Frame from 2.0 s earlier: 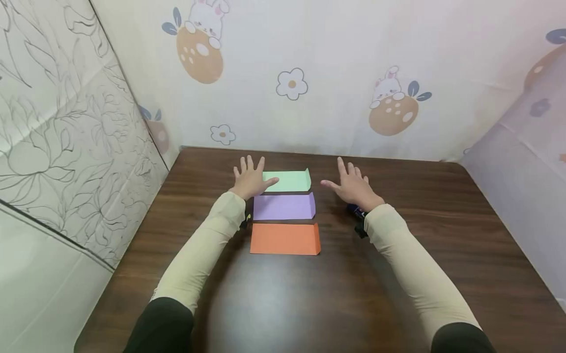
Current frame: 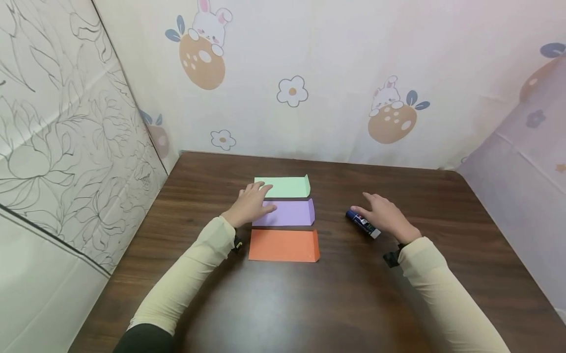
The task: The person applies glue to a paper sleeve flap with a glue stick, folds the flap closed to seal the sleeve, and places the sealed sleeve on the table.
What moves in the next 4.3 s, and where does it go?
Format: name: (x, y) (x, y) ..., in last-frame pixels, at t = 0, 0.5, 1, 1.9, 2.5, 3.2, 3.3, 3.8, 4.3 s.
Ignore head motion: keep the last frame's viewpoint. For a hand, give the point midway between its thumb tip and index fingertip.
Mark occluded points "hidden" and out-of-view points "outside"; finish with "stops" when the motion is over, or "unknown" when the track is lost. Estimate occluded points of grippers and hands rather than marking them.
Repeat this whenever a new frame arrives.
glue stick: (365, 226) (365, 226) (365, 226) (364, 225) (364, 226) (361, 224) (360, 223) (355, 218) (349, 210)
blue glue stick cap: (350, 214) (350, 214) (350, 214) (350, 213) (350, 214) (346, 213) (346, 213) (342, 207) (336, 201)
left hand: (283, 197) (285, 208) (292, 224) (292, 243) (289, 245) stops
right hand: (369, 202) (370, 214) (372, 222) (375, 227) (374, 231) (372, 227) (372, 227) (367, 222) (361, 215)

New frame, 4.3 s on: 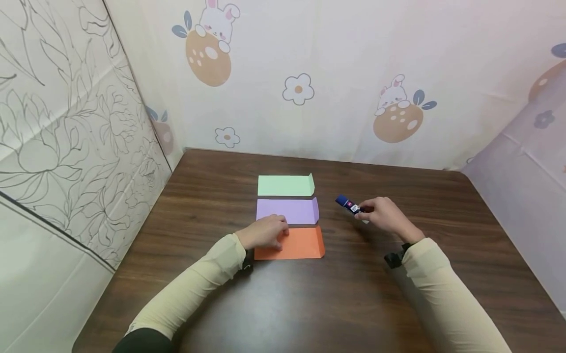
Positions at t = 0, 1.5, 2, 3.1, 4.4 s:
glue stick: (356, 209) (341, 194) (338, 195) (329, 201) (325, 202)
blue glue stick cap: (341, 200) (327, 184) (323, 184) (315, 192) (308, 193)
left hand: (292, 244) (296, 241) (301, 209) (320, 188) (323, 192)
right hand: (366, 214) (352, 200) (348, 201) (340, 208) (335, 209)

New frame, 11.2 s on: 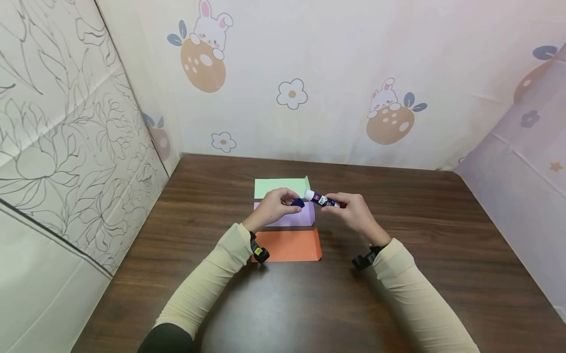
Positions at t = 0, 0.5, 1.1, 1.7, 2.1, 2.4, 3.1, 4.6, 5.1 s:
glue stick: (322, 200) (326, 195) (329, 188) (330, 190) (329, 191) (328, 193) (329, 191) (319, 199) (314, 204)
blue glue stick cap: (298, 203) (306, 206) (324, 211) (331, 219) (335, 223) (337, 225) (334, 229) stops
left hand: (309, 205) (317, 209) (335, 215) (343, 221) (345, 225) (347, 226) (344, 218) (314, 196) (316, 201)
right hand: (331, 205) (335, 200) (340, 194) (340, 195) (340, 197) (339, 198) (340, 196) (328, 206) (324, 210)

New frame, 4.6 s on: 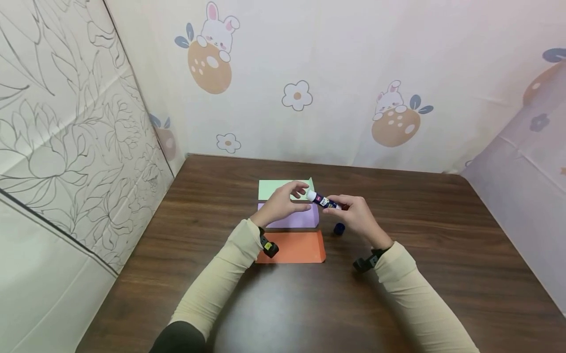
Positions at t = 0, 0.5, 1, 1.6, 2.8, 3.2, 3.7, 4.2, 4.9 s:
glue stick: (324, 201) (319, 205) (318, 206) (317, 206) stops
right hand: (332, 208) (328, 212) (328, 212) (326, 213) (327, 218) (327, 220) (328, 220) (325, 218) (325, 223)

